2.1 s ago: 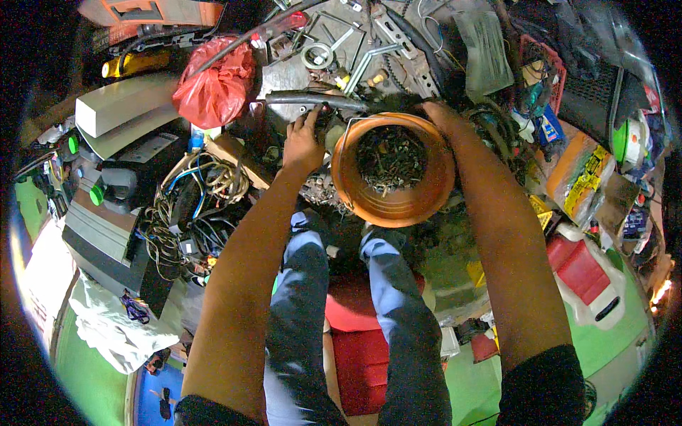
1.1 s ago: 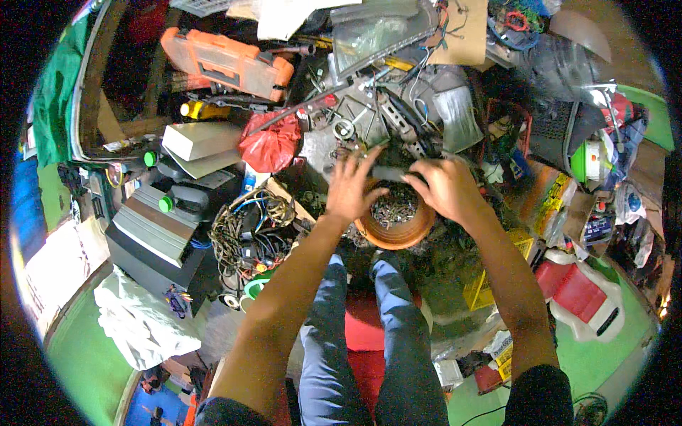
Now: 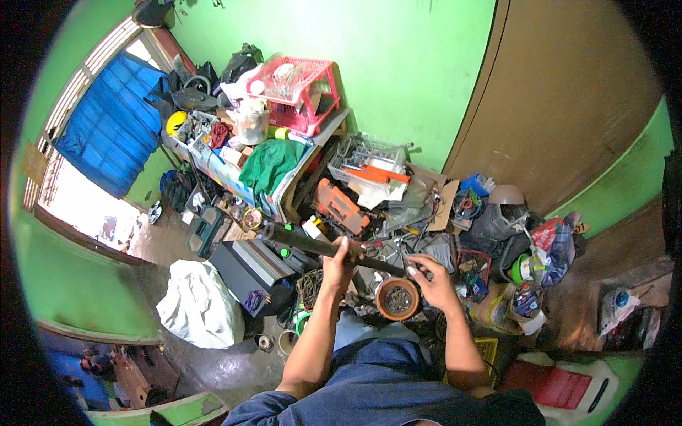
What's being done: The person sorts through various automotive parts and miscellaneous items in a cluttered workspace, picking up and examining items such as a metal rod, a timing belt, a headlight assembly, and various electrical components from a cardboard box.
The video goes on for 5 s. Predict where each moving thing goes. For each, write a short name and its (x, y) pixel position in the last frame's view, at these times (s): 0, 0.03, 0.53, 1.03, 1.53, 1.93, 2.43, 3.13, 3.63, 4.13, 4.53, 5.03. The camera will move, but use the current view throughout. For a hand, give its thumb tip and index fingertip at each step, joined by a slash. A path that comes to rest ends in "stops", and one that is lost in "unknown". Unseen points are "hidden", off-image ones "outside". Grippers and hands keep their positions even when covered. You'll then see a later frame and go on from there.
straight dark gray metal pipe: (343, 253) (341, 253) (324, 238) (348, 250) (328, 247) (317, 242) (307, 242) (309, 221) (352, 170) (359, 182) (373, 172) (379, 169)
left hand: (344, 237)/(350, 246) (339, 235)/(345, 246) (308, 218)/(327, 224) (282, 236)/(278, 226) (264, 235)/(250, 234) (245, 232)/(239, 225) (239, 228)/(233, 224) (252, 216)/(242, 211) (299, 171)/(289, 167) (317, 182)/(319, 180) (340, 172)/(340, 169) (350, 171)/(349, 168)
right hand: (411, 272)/(409, 258) (411, 271)/(410, 256) (405, 259)/(413, 241) (416, 270)/(428, 256) (425, 256)/(430, 244) (432, 251)/(439, 255) (425, 254)/(433, 257) (406, 231)/(410, 236) (418, 178)/(424, 181) (412, 189)/(417, 193) (414, 181)/(420, 185) (402, 172)/(407, 173)

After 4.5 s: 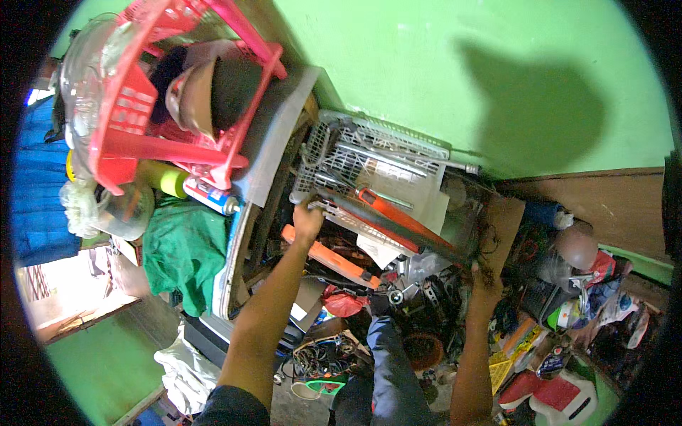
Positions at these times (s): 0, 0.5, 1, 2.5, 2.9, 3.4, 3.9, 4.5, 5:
straight dark gray metal pipe: (390, 225) (395, 188) (398, 188) (398, 188) (398, 188) hidden hidden hidden hidden
left hand: (319, 207)/(318, 195) (337, 181)/(334, 168) (344, 217)/(338, 197) (343, 401)/(342, 393) (366, 407)/(365, 398) (390, 410)/(389, 401) (416, 402)/(416, 393) (409, 318)/(411, 305) (408, 318)/(410, 305)
right hand: (475, 266)/(482, 262) (448, 216)/(454, 213) (438, 226)/(444, 214) (439, 405)/(439, 400) (426, 408)/(426, 404) (440, 407)/(438, 403) (459, 394)/(457, 391) (437, 315)/(448, 306) (435, 310)/(442, 301)

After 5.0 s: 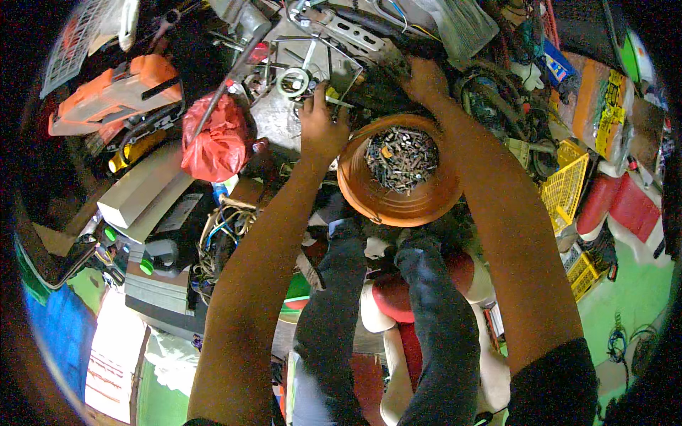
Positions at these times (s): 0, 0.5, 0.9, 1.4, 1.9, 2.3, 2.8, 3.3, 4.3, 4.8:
silver scissor jack: (362, 43) (358, 61) (548, 222) hidden hidden hidden hidden hidden hidden hidden
left hand: (342, 110)/(326, 81) (299, 193)/(273, 161) (337, 337)/(301, 296) unknown
right hand: (401, 78)/(405, 57) (429, 99)/(439, 74) (544, 282)/(558, 241) unknown

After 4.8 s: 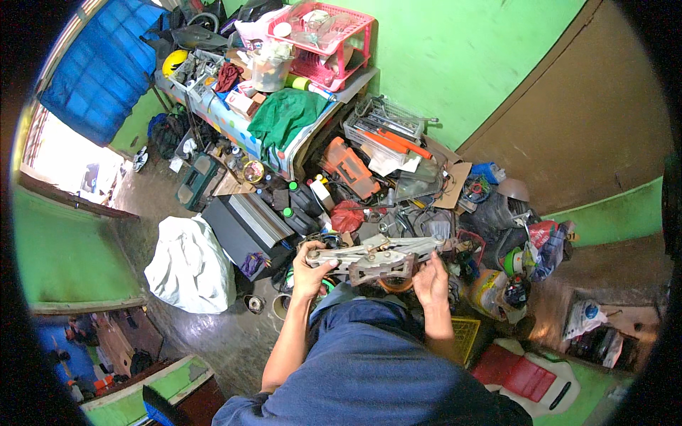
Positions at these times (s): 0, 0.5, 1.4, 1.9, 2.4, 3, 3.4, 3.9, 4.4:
silver scissor jack: (375, 258) (371, 251) (373, 222) (383, 188) (381, 154) (374, 118) stops
left hand: (335, 262)/(323, 246) (324, 259)/(311, 230) (337, 216)/(319, 196) (356, 178)/(345, 173) (362, 143)/(353, 139) (350, 123)/(349, 126) (353, 162)/(350, 162) (335, 228)/(332, 225) (320, 270)/(316, 265)
right hand: (433, 254)/(426, 242) (429, 252)/(439, 233) (425, 222)/(433, 212) (420, 190)/(426, 189) (406, 160)/(415, 162) (391, 151)/(394, 149) (394, 167)/(394, 166) (392, 216)/(391, 217) (391, 248)/(390, 247)

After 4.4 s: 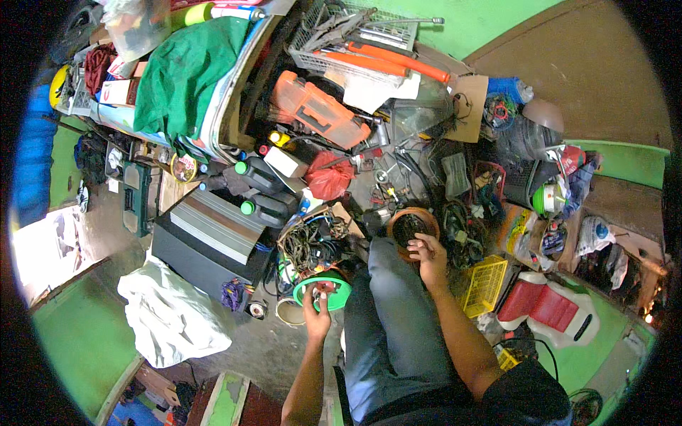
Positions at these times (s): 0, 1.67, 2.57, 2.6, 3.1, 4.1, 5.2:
curved black rubber hose: hidden (394, 187) (485, 333) (488, 341) (520, 395) outside (467, 423)
left hand: (323, 294)/(315, 284) (395, 195)/(390, 187) (440, 362)/(422, 356) (444, 379)/(426, 373) outside outside outside
right hand: (418, 241)/(415, 236) (412, 201)/(411, 193) (517, 302)/(536, 278) (524, 300)/(546, 271) (587, 300)/(584, 257) (577, 389)/(554, 391) (546, 335)/(527, 336)

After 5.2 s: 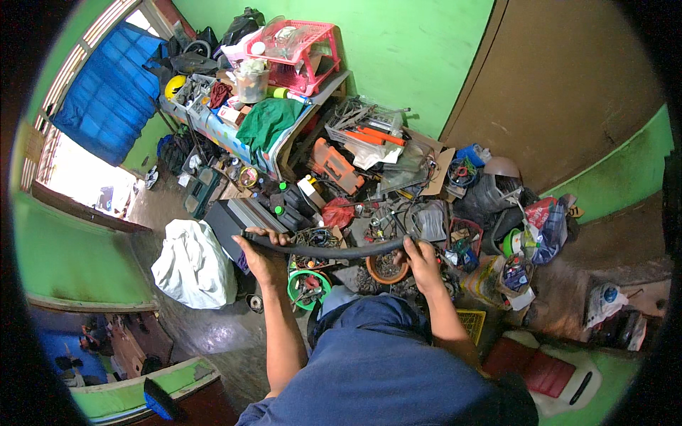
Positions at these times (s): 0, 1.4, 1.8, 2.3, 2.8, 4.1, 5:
curved black rubber hose: (328, 252) (376, 154) (359, 114) (345, 110) (338, 108) (377, 121) (384, 128)
left hand: (235, 236)/(265, 233) (325, 150)/(322, 143) (308, 109)/(306, 101) (295, 112)/(291, 105) (289, 117)/(285, 111) (344, 107)/(335, 110) (359, 162)/(356, 161)
right hand: (409, 238)/(401, 247) (433, 144)/(437, 143) (407, 93)/(412, 94) (385, 81)/(390, 81) (375, 74)/(379, 74) (415, 109)/(417, 109) (422, 161)/(427, 160)

